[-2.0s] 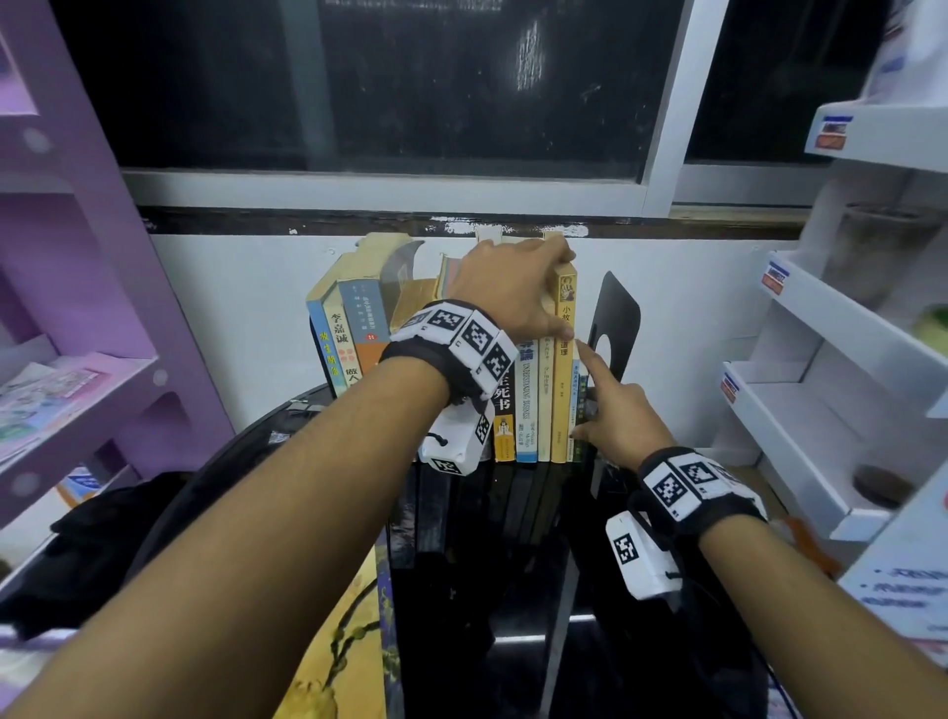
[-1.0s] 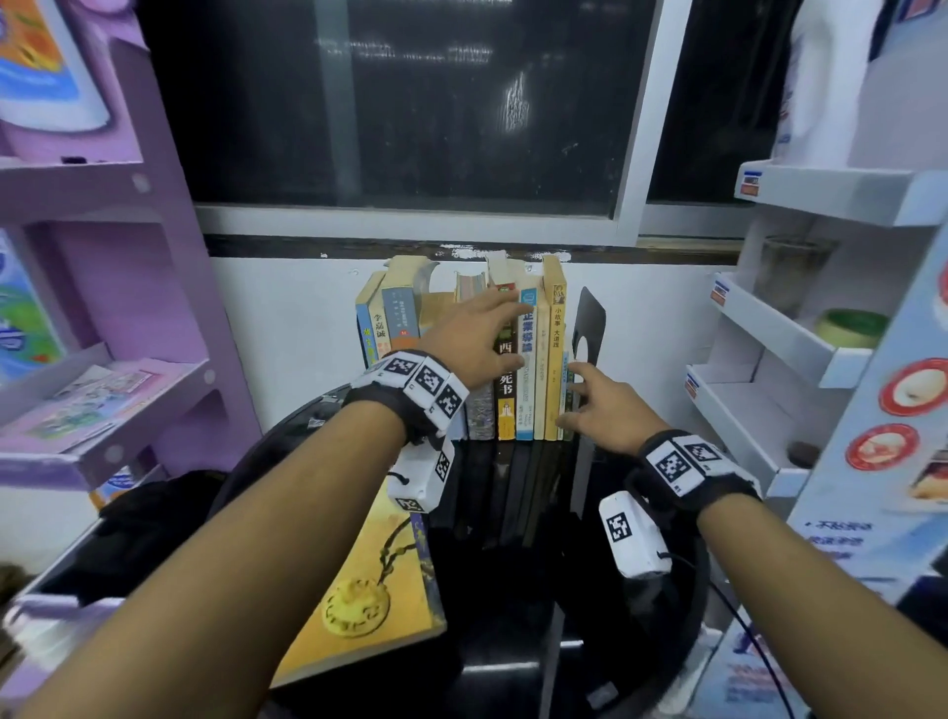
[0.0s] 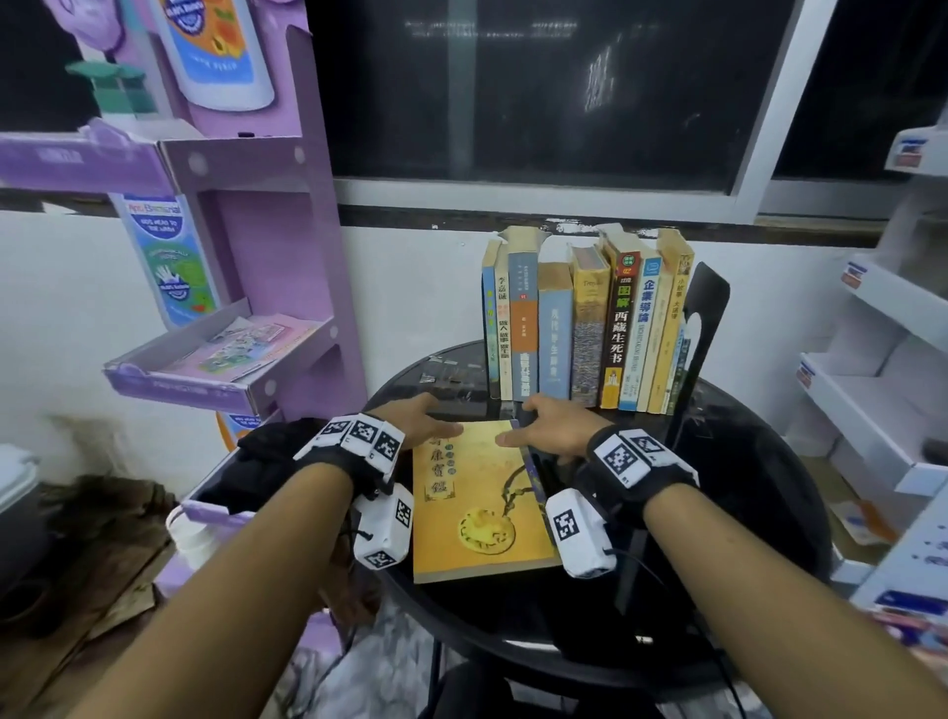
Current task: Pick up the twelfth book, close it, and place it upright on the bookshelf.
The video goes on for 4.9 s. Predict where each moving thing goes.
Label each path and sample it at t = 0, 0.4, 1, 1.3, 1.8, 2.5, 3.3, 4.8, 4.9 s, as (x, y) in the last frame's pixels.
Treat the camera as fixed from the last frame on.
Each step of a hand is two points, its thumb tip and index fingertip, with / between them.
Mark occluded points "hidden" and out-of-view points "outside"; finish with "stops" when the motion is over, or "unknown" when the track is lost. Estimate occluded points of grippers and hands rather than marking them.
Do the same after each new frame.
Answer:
yellow paperback with dark blue spine: (480, 500) (474, 502) (473, 504) (473, 501) (478, 483) (489, 403) (543, 409) (781, 340) (773, 336)
left hand: (461, 426)/(437, 408) (454, 468)/(426, 418) (452, 483)/(436, 427) (449, 475)/(437, 424) (454, 458)/(443, 401) (465, 326)/(450, 322) (527, 315)/(525, 314) (684, 349)/(691, 340) (679, 348)/(684, 341)
right hand: (494, 434)/(524, 408) (472, 456)/(509, 408) (476, 479)/(511, 457) (476, 479)/(509, 447) (499, 447)/(513, 392) (505, 370)/(540, 311) (557, 365)/(548, 295) (802, 296)/(798, 240) (794, 292)/(788, 238)

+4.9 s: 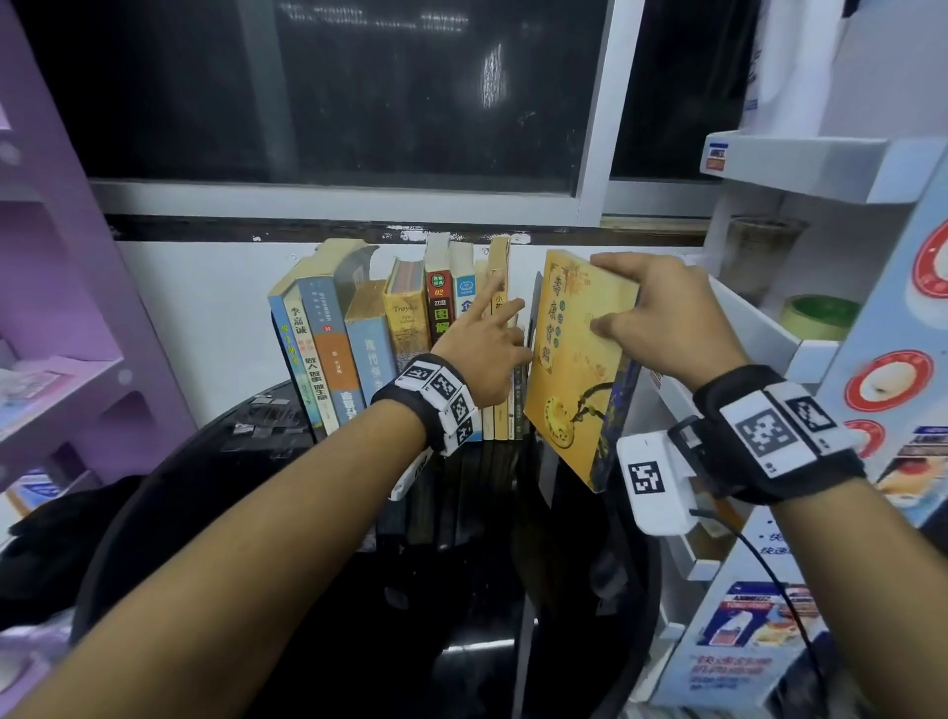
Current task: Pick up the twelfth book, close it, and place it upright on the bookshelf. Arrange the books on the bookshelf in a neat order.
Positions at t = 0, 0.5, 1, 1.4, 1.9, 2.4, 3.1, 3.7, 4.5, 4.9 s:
yellow paperback with dark blue spine: (581, 366) (556, 322) (541, 301) (534, 327) (531, 338) (529, 348) (530, 346) (531, 353) (530, 346) (521, 348)
left hand: (507, 375)/(519, 363) (504, 379)/(519, 366) (500, 377)/(519, 361) (492, 355)/(518, 335) (511, 319)/(511, 252) (506, 310)/(508, 252) (505, 311)/(507, 253) (502, 313)/(509, 251) (336, 278)/(299, 225) (335, 320)/(303, 293)
right hand: (600, 314)/(592, 252) (574, 277)/(571, 217) (552, 269)/(564, 215) (543, 298)/(549, 251) (534, 316)/(525, 279) (518, 305)/(517, 287) (540, 302)/(542, 291) (522, 299)/(531, 286) (501, 303)/(537, 287) (483, 338)/(532, 298)

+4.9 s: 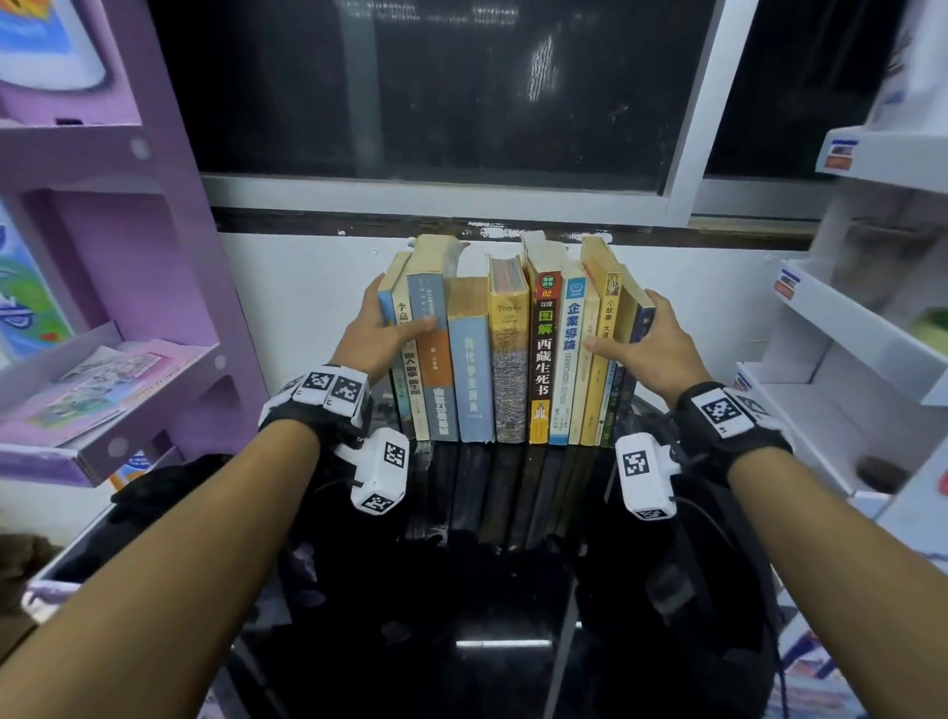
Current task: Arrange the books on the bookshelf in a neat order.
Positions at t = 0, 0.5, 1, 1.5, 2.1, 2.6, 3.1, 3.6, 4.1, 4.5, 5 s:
yellow paperback with dark blue spine: (630, 348) (644, 350) (630, 346) (636, 346) (644, 332) stops
left hand: (441, 312)/(403, 284) (462, 319)/(429, 296) (441, 319)/(418, 298) (430, 319)/(416, 283) (418, 289)/(422, 246) (420, 296)/(425, 255) (423, 295)/(424, 251) (473, 317)/(468, 243) (473, 329)/(469, 257) (483, 322)/(483, 245) (548, 319)/(551, 245)
right hand: (588, 336)/(636, 296) (601, 332)/(648, 293) (594, 331)/(628, 299) (600, 326)/(660, 281) (448, 426)/(416, 369) (428, 431)/(395, 377) (430, 433)/(392, 381) (489, 431)/(453, 378) (487, 432)/(452, 378) (506, 426)/(471, 377) (538, 429)/(505, 375)

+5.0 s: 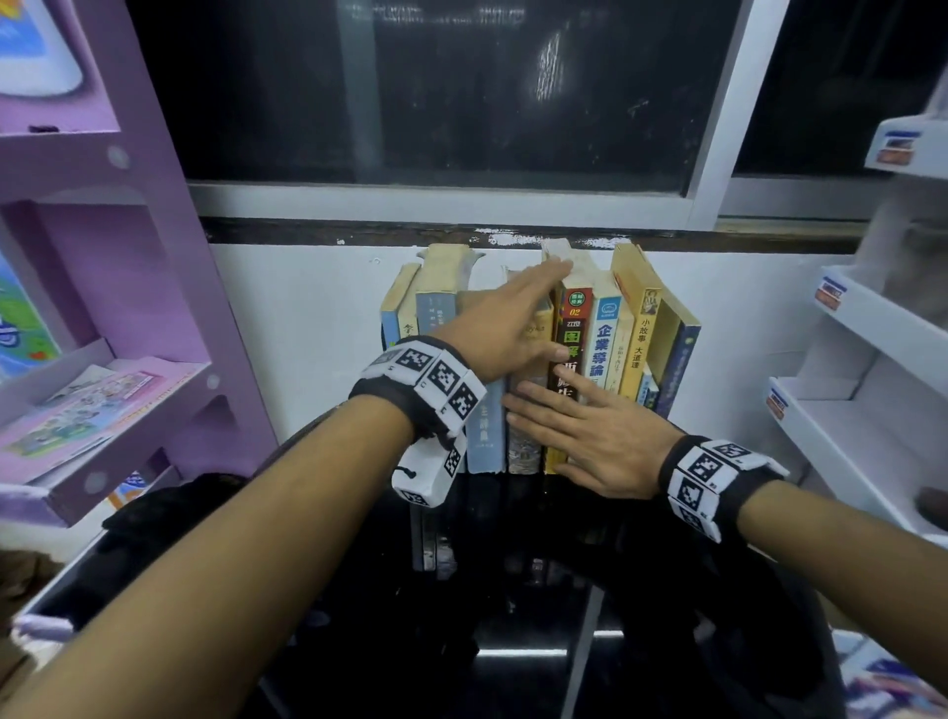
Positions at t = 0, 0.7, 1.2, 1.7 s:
left hand: (563, 346)/(566, 263) (562, 348)/(563, 269) (651, 327)/(663, 249) (653, 324)/(661, 256)
right hand: (552, 465)/(515, 406) (555, 473)/(517, 409) (602, 490)/(560, 429) (603, 485)/(561, 426)

